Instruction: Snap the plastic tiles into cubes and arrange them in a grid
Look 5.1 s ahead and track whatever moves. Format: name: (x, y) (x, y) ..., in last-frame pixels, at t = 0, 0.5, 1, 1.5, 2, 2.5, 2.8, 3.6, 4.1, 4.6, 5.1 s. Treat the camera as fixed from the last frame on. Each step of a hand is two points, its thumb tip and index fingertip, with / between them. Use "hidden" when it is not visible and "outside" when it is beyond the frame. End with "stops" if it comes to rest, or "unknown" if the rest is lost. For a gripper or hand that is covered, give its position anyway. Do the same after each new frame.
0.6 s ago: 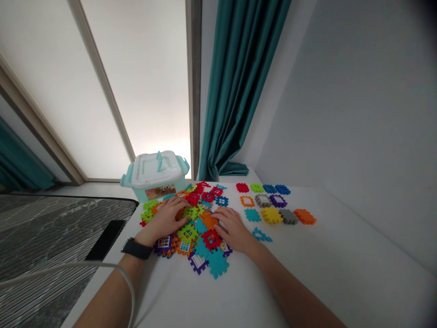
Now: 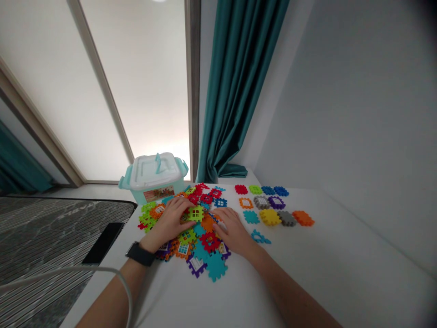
lime green window tile: (195, 213) (206, 218) (209, 217) (211, 220) (205, 213) (210, 216) (210, 223) (207, 217) stops
left hand: (194, 222)/(195, 210) (203, 226)/(203, 217) (203, 222)/(204, 219) (205, 229)/(208, 213) (201, 222)/(200, 208) (203, 226)/(200, 219) (203, 230)/(207, 211) (205, 227)/(203, 214) stops
right hand: (216, 225)/(209, 215) (214, 228)/(207, 222) (217, 219)/(212, 219) (217, 216)/(213, 212) (216, 221)/(212, 213) (220, 214)/(218, 219) (218, 217)/(218, 225) (214, 227)/(210, 217) (214, 228)/(209, 222) (216, 226)/(209, 220) (218, 224)/(211, 223)

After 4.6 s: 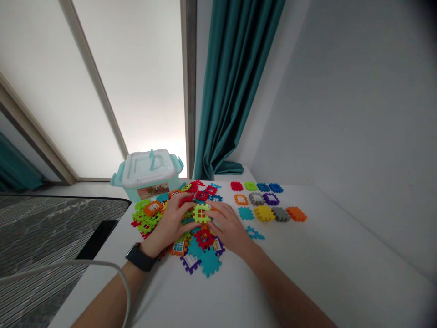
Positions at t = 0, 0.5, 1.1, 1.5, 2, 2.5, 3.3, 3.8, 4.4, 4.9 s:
lime green window tile: (202, 213) (201, 213) (207, 218) (208, 219) (206, 219) (203, 214) (203, 214) (204, 215) (217, 219) (246, 210)
left hand: (199, 222)/(197, 208) (200, 223)/(196, 211) (198, 216)/(198, 222) (199, 216)/(198, 223) (198, 218)/(200, 220) (199, 224)/(196, 207) (199, 224)/(197, 209) (201, 226)/(198, 211) (213, 232)/(210, 214) (238, 219)/(235, 204)
right hand: (211, 222)/(203, 216) (213, 220)/(205, 219) (215, 210)/(214, 215) (215, 211)/(213, 217) (214, 221)/(209, 221) (213, 222)/(210, 204) (209, 224)/(204, 217) (208, 225)/(204, 218) (220, 229)/(216, 221) (250, 219)/(245, 213)

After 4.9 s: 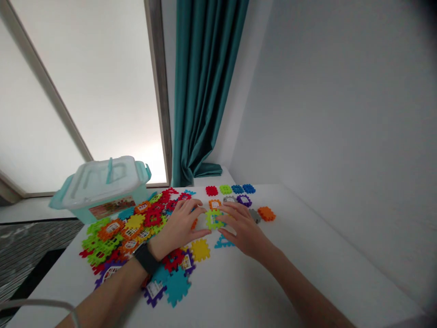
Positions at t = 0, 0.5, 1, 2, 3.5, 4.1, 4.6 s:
lime green window tile: (214, 220) (231, 194) (226, 187) stops
left hand: (209, 229)/(205, 213) (206, 222)/(206, 216) (203, 221)/(206, 218) (203, 222)/(206, 218) (165, 202)/(172, 202) (165, 205)/(172, 198) (170, 207)/(175, 199)
right hand: (221, 227)/(216, 221) (235, 200)/(233, 194) (230, 190)/(228, 186) (230, 193)/(230, 190) (199, 210)/(196, 213) (186, 207)/(184, 200) (189, 208)/(181, 203)

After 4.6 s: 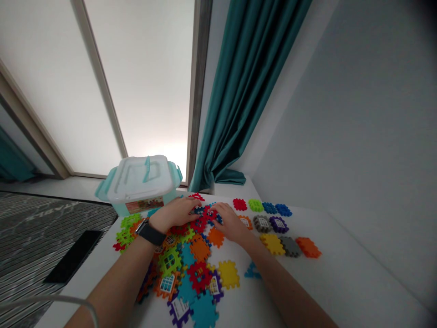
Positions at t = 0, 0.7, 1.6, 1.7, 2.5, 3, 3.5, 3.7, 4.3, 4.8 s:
red window tile: (210, 213) (214, 208) (214, 209) (215, 211) (216, 216) (216, 208) (216, 208) (216, 208) (215, 209) (220, 209)
left hand: (198, 217)/(202, 208) (210, 217)/(208, 204) (214, 220)/(210, 206) (211, 221)/(209, 209) (210, 221)/(214, 208) (212, 218)/(211, 205) (213, 219)/(210, 207) (213, 219)/(210, 207) (213, 218)/(210, 205) (213, 217)/(214, 206)
right hand: (215, 221)/(209, 214) (219, 217)/(219, 200) (218, 217)/(220, 204) (220, 218)/(220, 205) (225, 218)/(219, 210) (220, 219)/(221, 201) (222, 217)/(220, 202) (222, 217)/(221, 202) (223, 215)/(220, 205) (228, 207)/(228, 208)

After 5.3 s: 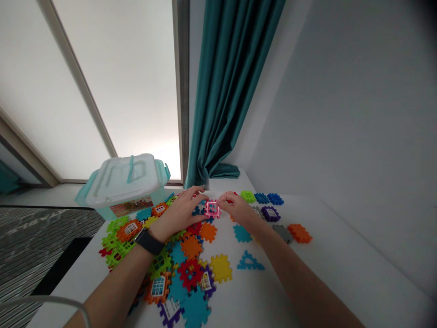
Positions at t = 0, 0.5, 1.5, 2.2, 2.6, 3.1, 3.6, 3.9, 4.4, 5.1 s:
red window tile: (212, 209) (211, 206) (207, 200) (209, 202) (210, 205) (232, 195) stops
left hand: (207, 216)/(210, 202) (204, 214)/(207, 200) (202, 210)/(201, 196) (202, 211)/(203, 196) (204, 214)/(204, 201) (208, 222)/(213, 211) (208, 228)/(210, 223) stops
right hand: (217, 202)/(219, 208) (220, 199)/(218, 203) (215, 207)/(211, 197) (213, 212)/(214, 195) (213, 214)/(210, 197) (236, 204)/(235, 195) (237, 202)/(236, 197) (237, 201)/(235, 195) stops

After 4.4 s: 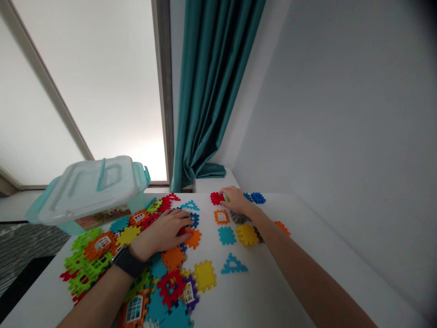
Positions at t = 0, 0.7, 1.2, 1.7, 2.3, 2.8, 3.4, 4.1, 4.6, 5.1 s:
light blue triangle tile: (190, 206) (190, 206) (190, 206) (190, 206) (187, 205) (188, 206) (195, 218) (174, 265) (177, 271) (174, 268)
left hand: (191, 235)/(195, 227) (191, 235)/(196, 226) (181, 224)/(185, 218) (176, 219)/(178, 221) (178, 222)/(178, 223) (178, 219)/(178, 219) (190, 216)/(189, 218) (170, 250)/(171, 247) (168, 259)/(170, 253) (167, 256)/(168, 252)
right hand: (222, 203)/(219, 197) (222, 203)/(219, 195) (202, 219)/(199, 214) (198, 214)/(193, 211) (193, 209)/(193, 207) (195, 209)/(193, 207) (201, 219)/(197, 216) (193, 246)/(192, 255) (194, 255)/(193, 257) (195, 254)/(191, 253)

